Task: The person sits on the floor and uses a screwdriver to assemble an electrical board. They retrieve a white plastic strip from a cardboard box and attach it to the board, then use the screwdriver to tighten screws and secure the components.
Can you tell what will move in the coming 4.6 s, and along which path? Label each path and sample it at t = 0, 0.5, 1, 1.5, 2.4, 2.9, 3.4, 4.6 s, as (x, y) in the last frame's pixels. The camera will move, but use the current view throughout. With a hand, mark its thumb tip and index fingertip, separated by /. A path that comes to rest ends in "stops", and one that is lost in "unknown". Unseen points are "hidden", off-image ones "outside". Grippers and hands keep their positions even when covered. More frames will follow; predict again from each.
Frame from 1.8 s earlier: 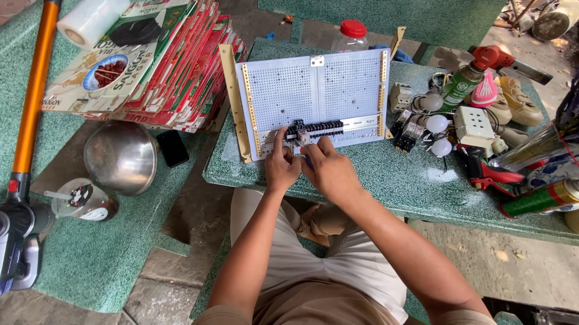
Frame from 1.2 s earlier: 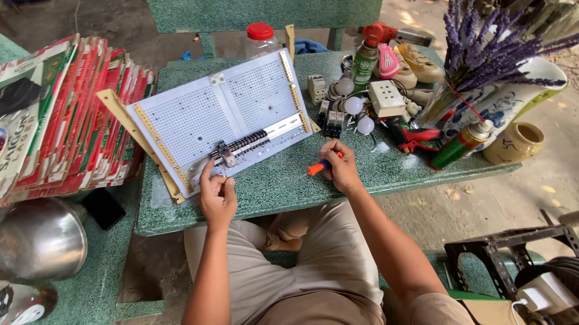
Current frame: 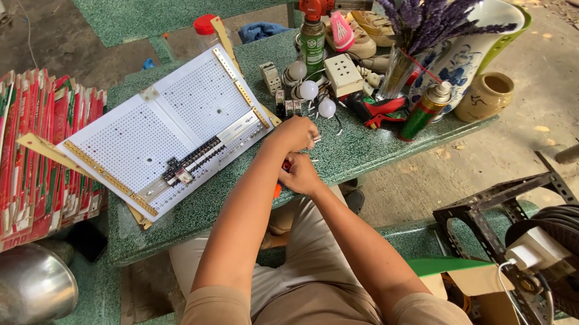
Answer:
orange and blue screwdriver: (281, 179) (281, 168) (274, 163) (185, 211) (166, 211) (204, 193) (267, 168) (462, 204)
short yellow and black jumper wires: (315, 138) (312, 143) (309, 148) (306, 153) stops
left hand: (311, 146)/(316, 143) (224, 156)/(223, 146) (180, 188)/(158, 172) (175, 186)/(161, 173) (175, 186)/(159, 174) (173, 186)/(160, 175) (172, 189)/(160, 176) (245, 192)/(230, 177)
right hand: (273, 163)/(285, 173) (281, 146)/(282, 153) (279, 151)/(276, 147) (190, 224)/(188, 222) (156, 216)/(154, 212) (207, 188)/(209, 183) (272, 154)/(272, 155) (477, 171)/(471, 175)

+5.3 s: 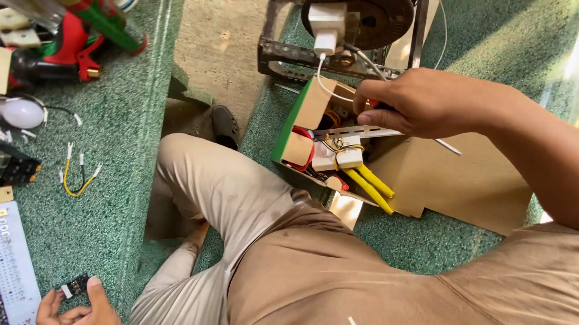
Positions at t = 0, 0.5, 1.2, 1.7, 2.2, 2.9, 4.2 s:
orange and blue screwdriver: (385, 108) (441, 103) (464, 94) (462, 98) (459, 98) (457, 91) (445, 75)
small black terminal block: (74, 287) (98, 271) stops
white charging cable: (339, 97) (339, 97) (399, 107) (396, 107) (398, 108) (390, 104) (399, 28)
left hand: (93, 280)/(51, 297) (164, 222)/(163, 217) (348, 152)/(346, 139) (299, 123)/(296, 118) (295, 140)/(302, 128) (295, 141)/(299, 116) (292, 144)/(293, 114)
right hand: (364, 123)/(367, 117) (421, 114)/(410, 100) (439, 108)/(419, 89) (438, 114)/(414, 92) (438, 112)/(413, 94) (435, 105)/(413, 88) (432, 86)/(413, 49)

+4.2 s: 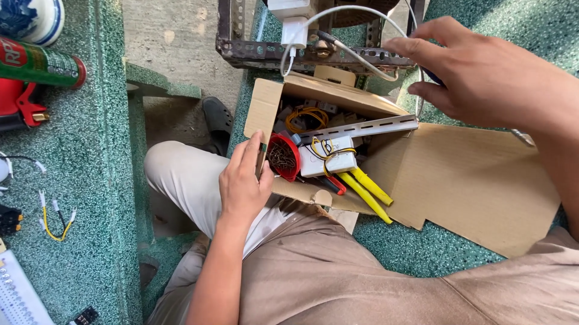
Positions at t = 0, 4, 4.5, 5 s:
orange and blue screwdriver: (436, 78) hidden (463, 64) (457, 61)
white electrical box wrapped in yellow and black wire: (327, 156) outside hidden hidden
green and brown cardboard box: (337, 144) (324, 136) stops
white charging cable: (375, 14) hidden (391, 154) (374, 147)
left hand: (263, 165)/(259, 132) outside unknown

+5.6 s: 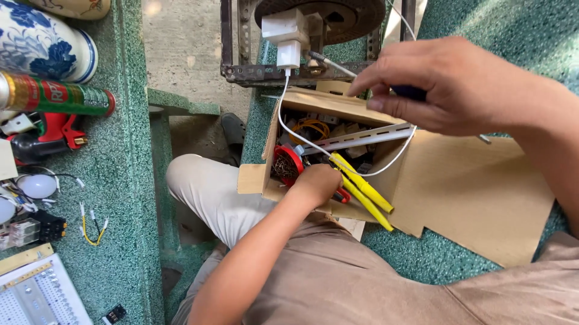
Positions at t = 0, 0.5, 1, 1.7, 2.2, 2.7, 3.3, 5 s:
orange and blue screwdriver: (413, 93) (414, 100) (411, 98) (409, 35) (408, 8) outside outside hidden
yellow-handled pliers: (356, 185) (359, 188) (363, 198) (276, 274) outside outside outside outside
red-handled cutters: (340, 194) (340, 189) (349, 196) (262, 266) outside outside outside hidden
white charging cable: (371, 174) (366, 166) (359, 173) (354, 86) (352, 50) hidden hidden hidden
left hand: (322, 183)/(326, 196) (336, 190)/(340, 170) (350, 174)/(349, 181) (272, 308)/(275, 284) outside outside outside unknown

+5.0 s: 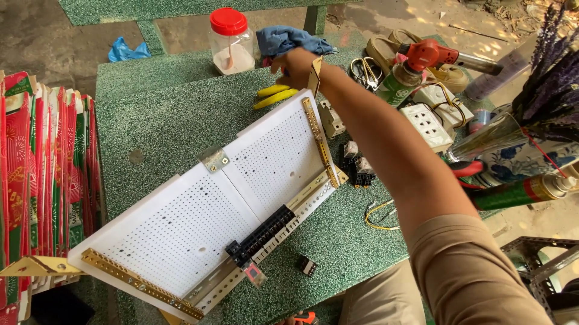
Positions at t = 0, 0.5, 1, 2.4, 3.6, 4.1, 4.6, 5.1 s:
orange and blue screwdriver: hidden (380, 184) outside hidden outside outside (285, 310) outside
yellow-handled pliers: (279, 93) (297, 81) (297, 81) (297, 81) hidden hidden hidden hidden
red-handled cutters: hidden (298, 324) outside (311, 72) stops
right hand: (278, 82)/(273, 72) (361, 196)/(365, 199) outside (332, 67)/(324, 39) outside outside (278, 309)/(276, 316) outside

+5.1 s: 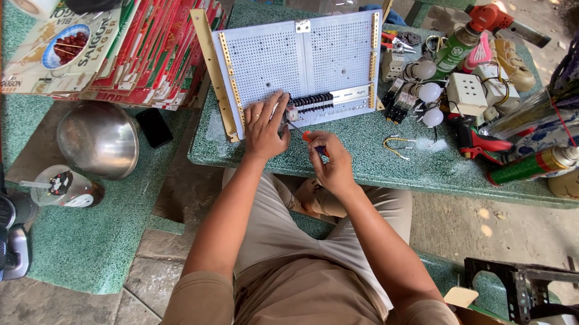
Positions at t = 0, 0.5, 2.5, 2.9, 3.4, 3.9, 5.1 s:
orange and blue screwdriver: (309, 138) (302, 136) (506, 155) (317, 164) (314, 164) (316, 143) (298, 143)
left hand: (285, 127)/(288, 94) (284, 125)/(287, 94) (239, 151)/(248, 154) (293, 140)/(295, 143) (290, 136)/(292, 136) (277, 125)/(276, 111) (283, 126)/(288, 94)
right hand: (311, 144)/(311, 147) (303, 147)/(303, 150) (531, 152)/(528, 153) (306, 168)/(306, 155) (304, 165)/(305, 159) (313, 142)/(313, 142) (297, 145)/(295, 147)

